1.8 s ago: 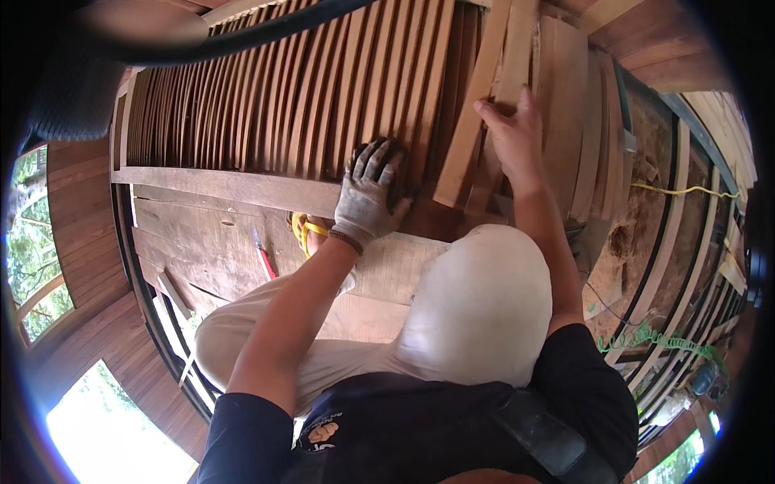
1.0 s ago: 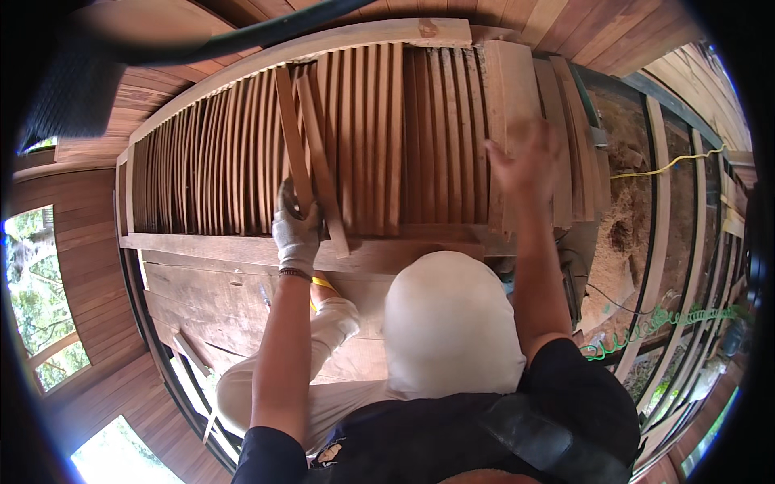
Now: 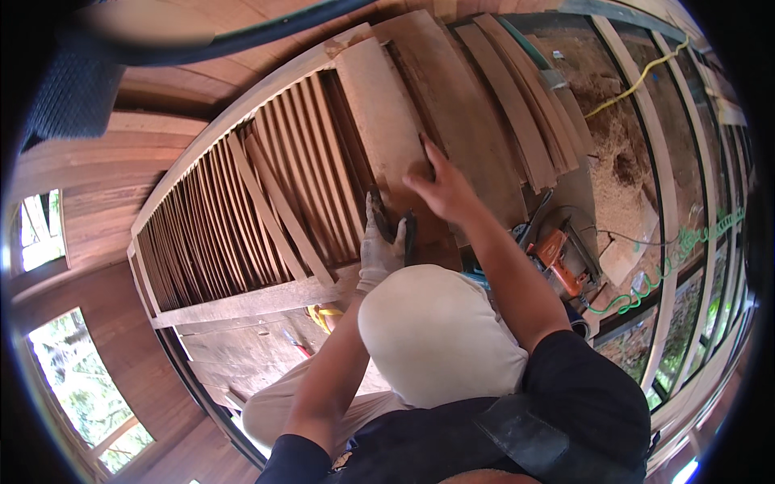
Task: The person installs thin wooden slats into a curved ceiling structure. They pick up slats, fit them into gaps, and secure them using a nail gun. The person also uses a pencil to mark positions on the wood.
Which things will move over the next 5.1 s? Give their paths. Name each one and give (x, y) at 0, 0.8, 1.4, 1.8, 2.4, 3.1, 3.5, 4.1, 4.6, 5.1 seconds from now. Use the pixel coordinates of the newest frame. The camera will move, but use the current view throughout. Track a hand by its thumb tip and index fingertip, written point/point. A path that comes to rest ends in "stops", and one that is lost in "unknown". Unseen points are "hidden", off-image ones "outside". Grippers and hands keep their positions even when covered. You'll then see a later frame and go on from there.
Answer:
pair of thin wooden slats: (275, 208) (275, 208) (275, 208) (275, 208) (275, 208) (275, 208) (275, 208) (275, 208) (268, 200) (301, 137)
wide wooden board with tenons: (385, 127) (385, 128) (389, 133) (396, 156) (400, 154) (388, 137) (388, 137) (390, 125) (396, 131) (414, 120)
left hand: (405, 222)/(368, 192) (382, 211)/(360, 191) (386, 210)/(365, 183) (383, 215)/(378, 198) (391, 207)/(392, 199) (423, 274)/(399, 232) (433, 258)/(404, 224) (425, 247)/(405, 216) (306, 211)/(256, 202) (349, 167)/(340, 157)
right hand: (408, 179)/(427, 136) (402, 191)/(417, 152) (407, 184)/(421, 145) (453, 273)/(458, 242) (455, 272)/(460, 243) (471, 256)/(473, 229) (478, 243)/(477, 211) (436, 184)/(451, 153) (448, 180)/(456, 151) (485, 147)/(497, 124)

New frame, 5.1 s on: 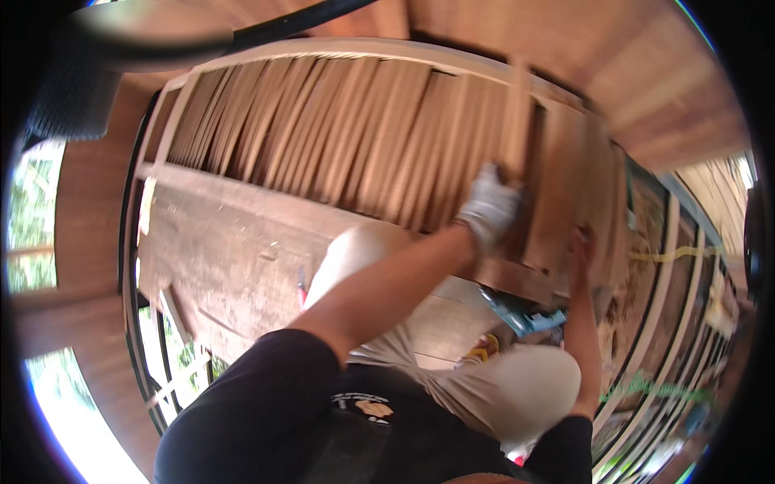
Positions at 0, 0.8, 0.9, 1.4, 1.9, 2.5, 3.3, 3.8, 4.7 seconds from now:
pair of thin wooden slats: (515, 139) (498, 154) (498, 151) (494, 149) (485, 150) (492, 146) (493, 152) (421, 134) (405, 145)
wide wooden board with tenons: (557, 188) (546, 177) (546, 177) (546, 177) (546, 177) (546, 177) (546, 177) (546, 177) (552, 188)
thin wooden slat: hidden (264, 128) (269, 127) (275, 111) (271, 117) (278, 113) (278, 118) (271, 116) hidden
left hand: (522, 186)/(510, 172) (257, 175)/(248, 169) (264, 173)/(256, 166) (277, 163)/(265, 156) (280, 159)/(265, 154) (280, 160)/(266, 153) (267, 164)/(257, 156) (255, 170)/(251, 151) (488, 297)/(510, 252)
right hand: (580, 236)/(591, 227) (489, 197)/(511, 187) (496, 197)/(517, 184) (489, 195)/(513, 181) (482, 191)/(506, 175) (486, 193)/(510, 178) (486, 192)/(510, 186) (414, 177)/(438, 163) (541, 226)/(571, 215)

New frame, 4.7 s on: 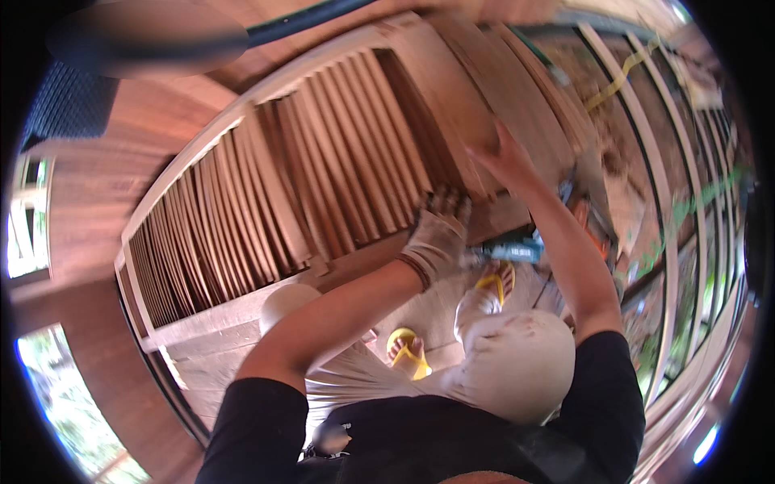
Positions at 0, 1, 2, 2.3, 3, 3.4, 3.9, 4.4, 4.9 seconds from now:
pair of thin wooden slats: (276, 188) (276, 188) (274, 183) (254, 179) (266, 211) (262, 204) (257, 196) (252, 187) (252, 187)
wide wooden board with tenons: (451, 106) (459, 125) (453, 105) stops
left hand: (472, 253)/(460, 196) (474, 327)/(475, 291) (308, 233)/(264, 202) (271, 230)/(240, 211) (295, 102)/(275, 91) (285, 76)/(280, 72) (288, 78)/(278, 71) (286, 55)/(286, 58) (324, 39)/(308, 34)
right hand: (471, 149)/(493, 114) (490, 149)/(503, 123) (372, 252)/(362, 236) (356, 243)/(351, 225) (424, 270)/(406, 229) (422, 256)/(408, 235) (416, 263)/(405, 240) (545, 200)/(537, 191) (527, 191)/(518, 180)

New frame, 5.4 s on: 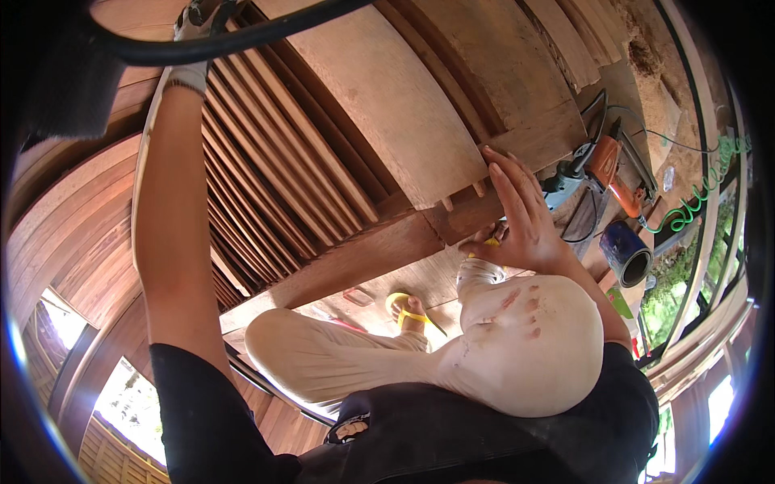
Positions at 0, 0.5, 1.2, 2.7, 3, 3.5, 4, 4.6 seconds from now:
wide wooden board with tenons: (387, 103) (387, 103) (387, 103) (359, 35) (362, 23) (354, 22) (339, 52) (339, 52)
left hand: (218, 12)/(192, 6) (442, 241)/(416, 189) (443, 230)/(413, 177) (437, 249)/(412, 200) (441, 254)/(408, 205) (440, 256)/(411, 203) (437, 255)/(408, 201) (446, 248)/(417, 194)
right hand: (468, 235)/(490, 158) (466, 229)/(500, 165) (512, 135)/(501, 51) (425, 126)/(429, 64) (423, 128)/(427, 68) (424, 126)/(429, 74) (434, 97)/(425, 70) (504, 177)/(499, 141)

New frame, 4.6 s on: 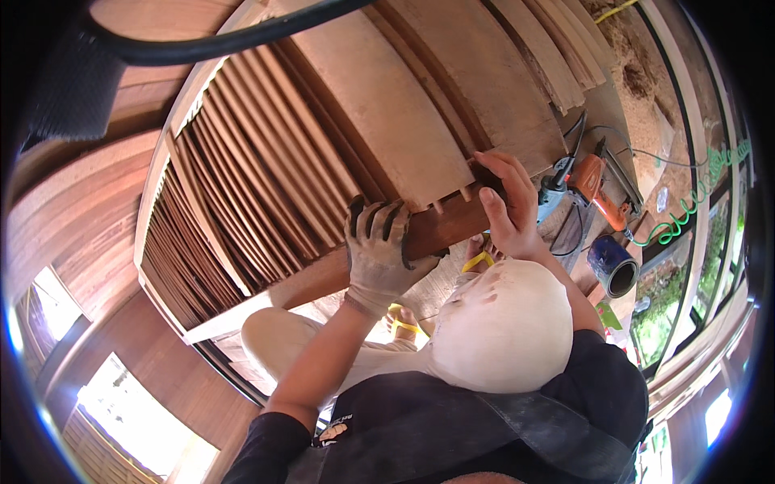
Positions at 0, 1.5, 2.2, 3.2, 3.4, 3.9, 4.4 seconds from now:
pair of thin wooden slats: (203, 220) (222, 186) (223, 175) (292, 131) (299, 118) (345, 80) (329, 87)
bundle of thin wooden slats: (297, 145) (297, 145) (300, 119) (266, 112) (284, 116) (330, 68) (304, 82)
stack of thin wooden slats: hidden (144, 337) (144, 337) (144, 337) (144, 337) (144, 337) (186, 262)
left hand: (434, 255)/(407, 204) (257, 239)/(226, 234) (257, 240)/(231, 235) (301, 166)/(313, 158) (322, 163)/(339, 165) (275, 228)/(249, 217) (285, 242)/(254, 228)
right hand: (484, 186)/(480, 154) (394, 112)/(408, 74) (348, 146)/(362, 114) (336, 161)/(339, 137) (300, 149)/(306, 122) (366, 95)/(375, 56) (292, 184)/(317, 153)

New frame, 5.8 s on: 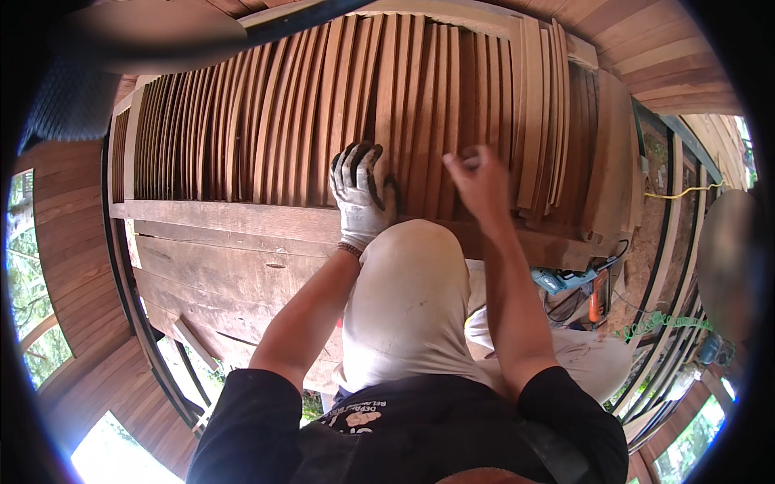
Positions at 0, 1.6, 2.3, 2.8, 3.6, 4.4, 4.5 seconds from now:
stack of thin wooden slats: (490, 115) (483, 102) (448, 109) (464, 89) stops
two thin wooden slats: hidden (359, 111) (359, 111) (359, 111) (434, 105) (438, 75) (438, 75)
left hand: (386, 179)/(374, 146) (377, 187)/(360, 156) (271, 184)/(258, 165) (270, 186)/(257, 166) (274, 185)/(260, 166) (250, 197)/(235, 186) (257, 213)/(234, 209)
right hand: (451, 160)/(473, 154) (472, 140)/(498, 128) (465, 154)/(472, 139) (412, 124)/(433, 110) (432, 118)/(447, 107) (449, 250)/(430, 209) (468, 252)/(448, 213)

